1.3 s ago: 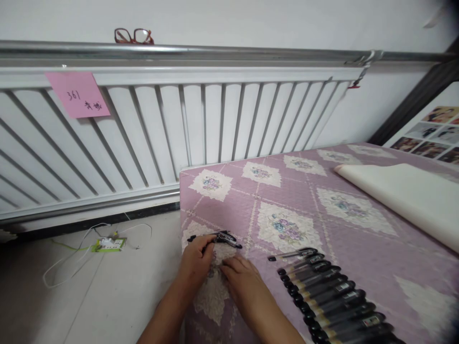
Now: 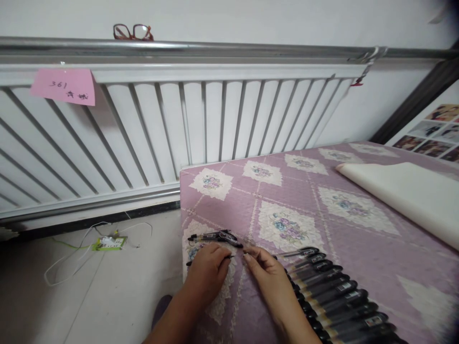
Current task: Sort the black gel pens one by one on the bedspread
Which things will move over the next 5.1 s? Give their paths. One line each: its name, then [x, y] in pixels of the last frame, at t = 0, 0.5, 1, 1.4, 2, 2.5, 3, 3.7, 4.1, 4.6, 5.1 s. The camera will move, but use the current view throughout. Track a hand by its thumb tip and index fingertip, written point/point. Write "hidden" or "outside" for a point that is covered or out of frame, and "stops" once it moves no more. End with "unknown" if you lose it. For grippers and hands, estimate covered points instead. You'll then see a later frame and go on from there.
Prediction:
black gel pen: [212, 259] [214, 261] [214, 262] [215, 263] [216, 265] [219, 262] [223, 257] stops
left hand: [226, 258]/[234, 257] [229, 262]/[236, 259] [228, 263]/[234, 262] [230, 264]/[234, 265] [231, 265]/[235, 267] [230, 265]/[236, 252] [227, 258]/[230, 259] stops
right hand: [245, 253]/[241, 251] [238, 257]/[236, 255] [239, 262]/[234, 258] [239, 262]/[232, 259] [237, 259]/[236, 270] [241, 258]/[236, 256] [246, 253]/[243, 253] [245, 255]/[243, 258] [246, 255]/[243, 252] [247, 255]/[243, 256] [246, 256]/[244, 262]

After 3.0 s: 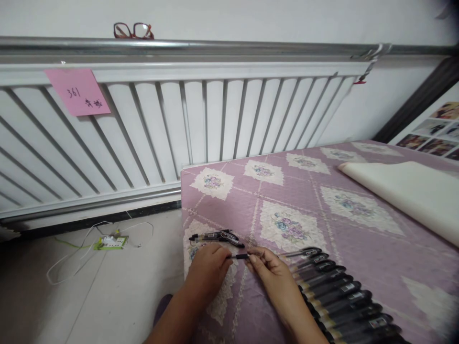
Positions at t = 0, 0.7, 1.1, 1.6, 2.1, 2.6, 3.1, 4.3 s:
black gel pen: [225, 257] [224, 257] [224, 256] [224, 258] [224, 259] [204, 240] [203, 240] [215, 244]
black pen cap: [233, 242] [233, 242] [233, 242] [233, 242] [233, 242] [233, 242] [233, 241] [259, 251]
left hand: [228, 258]/[232, 259] [227, 259]/[230, 258] [225, 258]/[229, 257] [226, 259]/[230, 258] [227, 259]/[230, 259] [209, 241]/[212, 240] [208, 239]/[211, 238] [215, 245]/[222, 242]
right hand: [248, 254]/[245, 253] [247, 255]/[245, 258] [248, 255]/[245, 252] [249, 256]/[245, 256] [248, 257]/[246, 263] [249, 254]/[245, 250] [232, 268]/[230, 244] [254, 249]/[252, 243]

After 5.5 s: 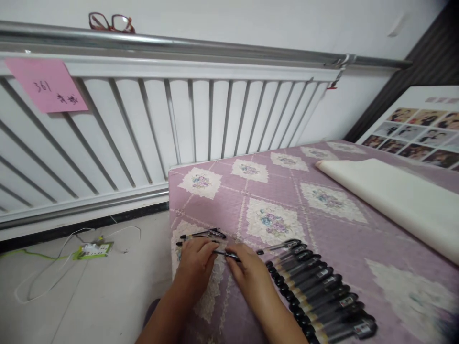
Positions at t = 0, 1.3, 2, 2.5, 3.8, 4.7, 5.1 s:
black gel pen: [217, 252] [285, 249] [278, 245] stops
black gel pen: [199, 243] [199, 243] [196, 241] [199, 243] [206, 253] stops
left hand: [213, 252]/[219, 246] [202, 240]/[207, 235] [182, 234]/[185, 235] [185, 246]/[189, 245] [207, 257]/[208, 254] [213, 253]/[221, 251] [215, 252]/[217, 254]
right hand: [230, 257]/[223, 252] [305, 259]/[289, 250] [287, 250]/[278, 245] [241, 260]/[233, 257] [217, 276]/[212, 275] [239, 247]/[237, 245] [236, 248]/[234, 246]

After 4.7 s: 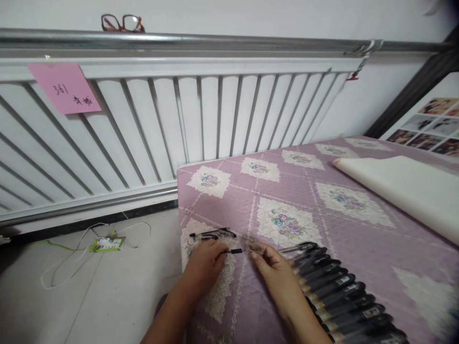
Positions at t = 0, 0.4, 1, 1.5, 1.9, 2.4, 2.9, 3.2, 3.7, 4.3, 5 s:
black gel pen: [221, 251] [218, 253] [218, 254] [218, 255] [220, 255] [220, 254] [221, 254] [220, 254] [220, 254] [220, 256] [223, 266]
left hand: [223, 253]/[231, 251] [225, 253]/[227, 255] [226, 255]/[226, 257] [226, 255]/[227, 258] [225, 255]/[227, 256] [226, 255]/[228, 255] [225, 255]/[227, 255] [225, 255]/[228, 255] [225, 255]/[228, 255] [225, 257]/[228, 257] [199, 234]/[204, 235]
right hand: [250, 249]/[248, 246] [248, 250]/[245, 247] [244, 256]/[239, 252] [243, 257]/[240, 251] [242, 257]/[239, 254] [244, 256]/[240, 254] [243, 257]/[241, 259] [242, 257]/[239, 254] [242, 258]/[239, 259] [240, 258]/[240, 267] [243, 268]/[238, 269]

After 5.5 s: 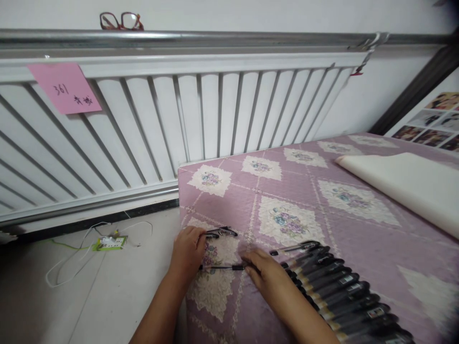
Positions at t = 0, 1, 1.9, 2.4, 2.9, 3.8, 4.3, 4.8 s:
black gel pen: [224, 268] [224, 268] [224, 269] [223, 258] [238, 262] [245, 258] [280, 259] [300, 251]
black pen cap: [212, 236] [212, 240] [262, 254] [267, 260] [254, 263] [264, 261] hidden hidden
left hand: [202, 235]/[207, 234] [206, 242]/[208, 240] [229, 273]/[231, 264] [227, 258]/[230, 263] [235, 265]/[243, 262] [235, 257]/[240, 259] [238, 254]/[243, 254] [238, 256]/[243, 257]
right hand: [249, 265]/[238, 261] [247, 268]/[241, 268] [263, 255]/[255, 250] [269, 260]/[261, 258] [259, 266]/[251, 264] [265, 263]/[256, 259] [291, 261]/[278, 253] [321, 254]/[306, 246]

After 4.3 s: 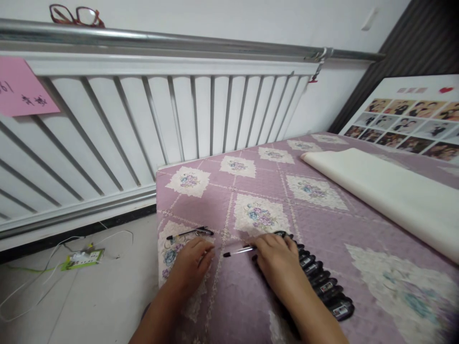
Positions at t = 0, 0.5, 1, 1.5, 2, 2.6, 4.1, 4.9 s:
black gel pen: [248, 249] [267, 240] [264, 237] stops
black gel pen: [186, 233] [186, 233] [187, 231] [189, 230] [198, 251] [196, 250] [196, 245] [199, 247]
black pen cap: [205, 232] [205, 232] [205, 232] [205, 231] [216, 254] [214, 267] stops
left hand: [212, 251]/[216, 250] [212, 252]/[217, 253] [183, 234]/[186, 225] [195, 235]/[199, 226] [207, 257]/[212, 253] [195, 252]/[200, 251] [192, 248]/[199, 246] [195, 249]/[202, 250]
right hand: [259, 250]/[249, 245] [285, 241]/[274, 235] [275, 242]/[266, 238] [250, 247]/[244, 243] [233, 258]/[224, 255] [216, 261]/[214, 262] [222, 238]/[221, 236] [219, 247]/[216, 243]

